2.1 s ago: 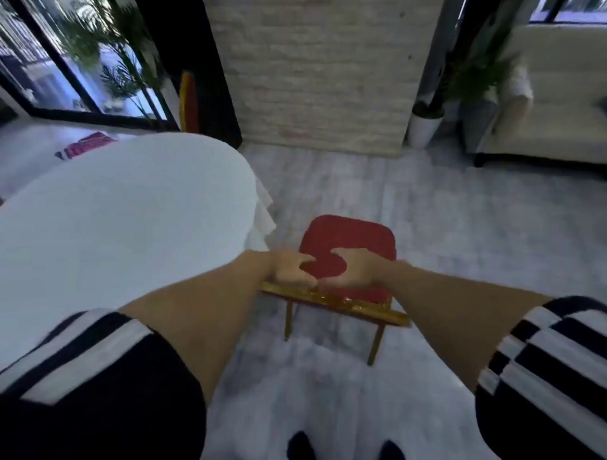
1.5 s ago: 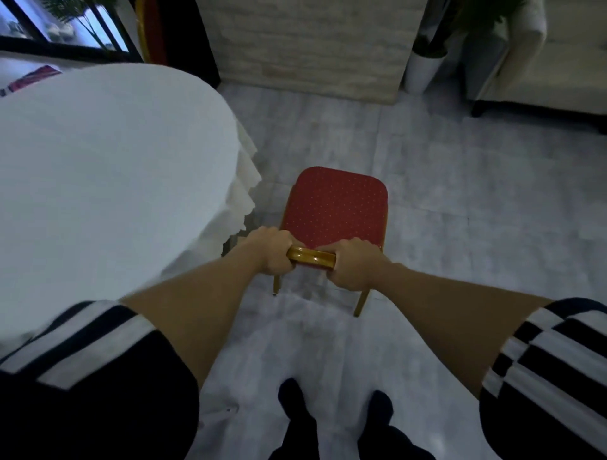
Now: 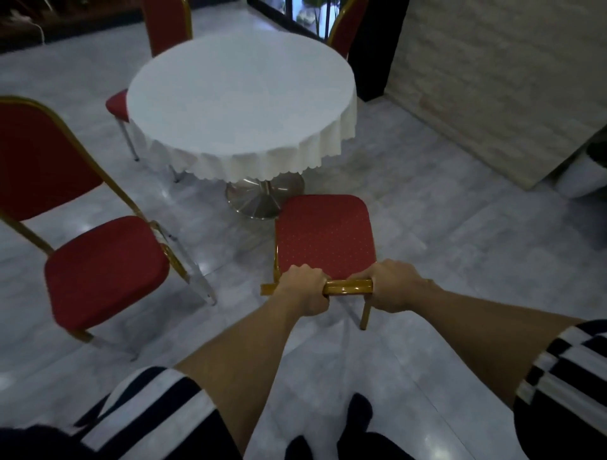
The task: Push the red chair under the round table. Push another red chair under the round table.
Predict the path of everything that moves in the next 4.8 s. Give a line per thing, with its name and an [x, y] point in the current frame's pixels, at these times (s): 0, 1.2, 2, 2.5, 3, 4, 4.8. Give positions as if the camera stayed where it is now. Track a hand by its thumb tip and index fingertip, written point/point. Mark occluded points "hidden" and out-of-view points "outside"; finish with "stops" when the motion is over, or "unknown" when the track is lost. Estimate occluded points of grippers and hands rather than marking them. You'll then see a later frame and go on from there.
red chair with gold frame: [322, 256] [313, 193] [303, 186] [338, 179] stops
red chair with gold frame: [347, 28] [347, 28] [347, 28] [347, 28] [347, 28] [347, 28] [342, 13]
left hand: [320, 295]/[323, 294] [324, 203]/[329, 204] [335, 176]/[319, 180] [379, 94]/[359, 91] [444, 37]/[421, 32] outside outside
right hand: [365, 289]/[344, 285] [350, 192]/[341, 197] [338, 178]/[333, 177] [386, 93]/[384, 92] [448, 39]/[452, 31] outside outside

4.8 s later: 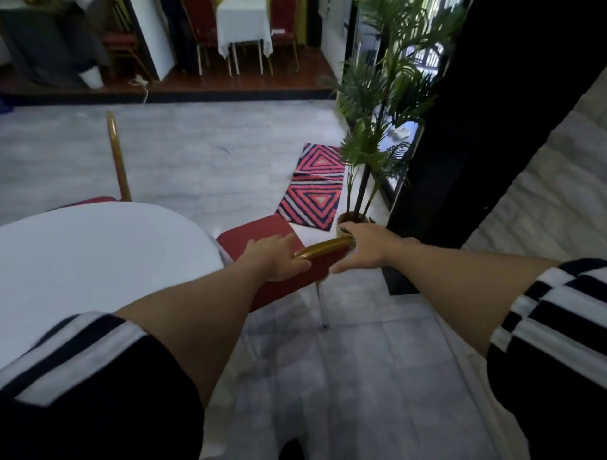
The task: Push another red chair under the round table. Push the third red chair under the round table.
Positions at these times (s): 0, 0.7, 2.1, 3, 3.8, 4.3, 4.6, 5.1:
red chair with gold frame: [280, 258] [279, 253] [307, 277] [296, 302] [275, 318] [273, 291] stops
left hand: [311, 262]/[294, 236] [289, 272]/[285, 265] [390, 250]/[381, 254] [381, 255]/[367, 258] [344, 267]/[333, 271] [309, 210]/[286, 234] [263, 178]/[241, 189] [225, 132]/[201, 135]
right hand: [326, 269]/[340, 222] [325, 265]/[309, 254] [379, 222]/[376, 233] [357, 228]/[353, 236] [321, 237]/[317, 246] [319, 208]/[293, 215] [269, 165]/[252, 167] [228, 128]/[211, 124]

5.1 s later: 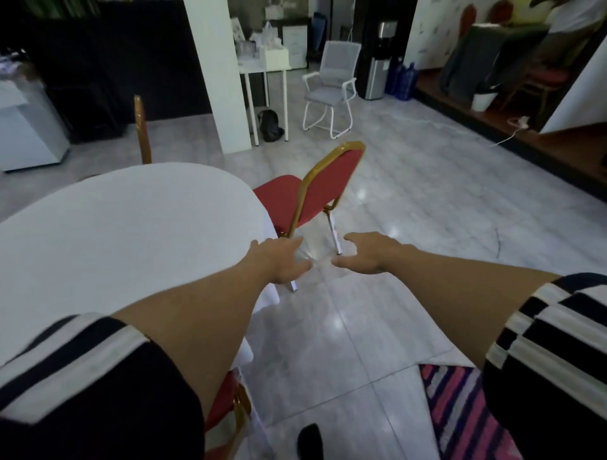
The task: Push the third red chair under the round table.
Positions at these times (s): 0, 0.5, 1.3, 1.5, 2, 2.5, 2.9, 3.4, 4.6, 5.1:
red chair with gold frame: [311, 197] [311, 197] [311, 197] [306, 181] [303, 192] [306, 193] [310, 204] [315, 203] [291, 216] [285, 216]
left hand: [313, 259]/[301, 235] [339, 184]/[325, 179] [352, 151]/[336, 141] [344, 156]/[327, 148] [326, 170]/[327, 169] [346, 169]/[343, 168] [362, 171]/[357, 171] [374, 160]/[368, 162] [335, 166]/[326, 165] [327, 165]/[313, 166]
right hand: [330, 259]/[345, 233] [360, 197]/[369, 176] [370, 147]/[362, 131] [358, 150]/[346, 132] [346, 156]/[338, 162] [359, 151]/[360, 152] [366, 151]/[359, 160] [366, 142]/[365, 150] [323, 147]/[321, 156] [311, 144]/[309, 153]

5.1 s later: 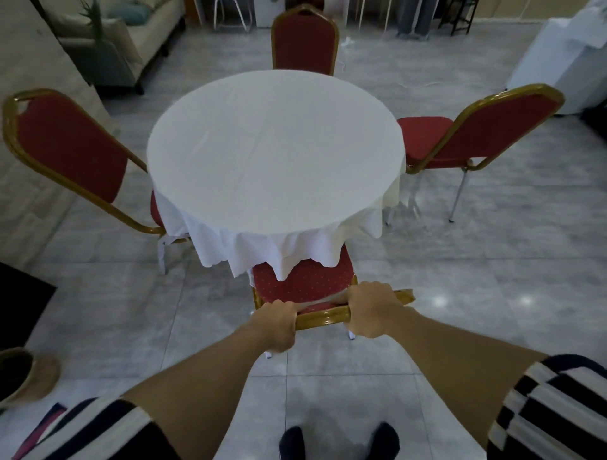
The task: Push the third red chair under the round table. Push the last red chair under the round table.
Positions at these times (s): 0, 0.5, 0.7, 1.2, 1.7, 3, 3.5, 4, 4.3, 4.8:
red chair with gold frame: [305, 292] [327, 289] stops
red chair with gold frame: [467, 138] [467, 138] [467, 138] [467, 138] [467, 138] [465, 123] [469, 128] [465, 128] [464, 129] [477, 134]
left hand: [283, 333]/[306, 315] [371, 256]/[363, 239] [434, 221]/[414, 201] [539, 154]/[514, 135] [565, 95]/[543, 84] [515, 105]/[512, 108] [522, 109]/[520, 112] [537, 106]/[525, 114] [540, 105]/[535, 107] [562, 102]/[554, 105]
right hand: [349, 317]/[327, 308] [397, 285]/[389, 259] [455, 229]/[452, 209] [546, 149]/[550, 142] [574, 103]/[581, 96] [531, 106]/[517, 104] [542, 106]/[529, 112] [549, 96]/[556, 95] [547, 92]/[547, 97] [552, 85]/[557, 88]

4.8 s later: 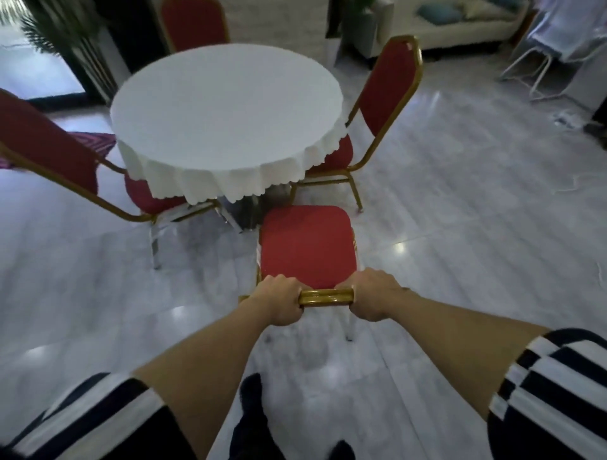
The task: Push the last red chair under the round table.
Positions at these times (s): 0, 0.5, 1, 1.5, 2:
red chair with gold frame: [308, 264] [292, 264] [280, 230] [272, 223] [274, 220]
left hand: [297, 303]/[307, 305] [300, 308]/[305, 312] [283, 247]/[289, 248] [276, 218]/[275, 223] [282, 223]/[283, 222]
right hand: [357, 297]/[347, 305] [350, 292]/[345, 301] [327, 235]/[319, 241] [317, 206]/[313, 212] [313, 213]/[302, 212]

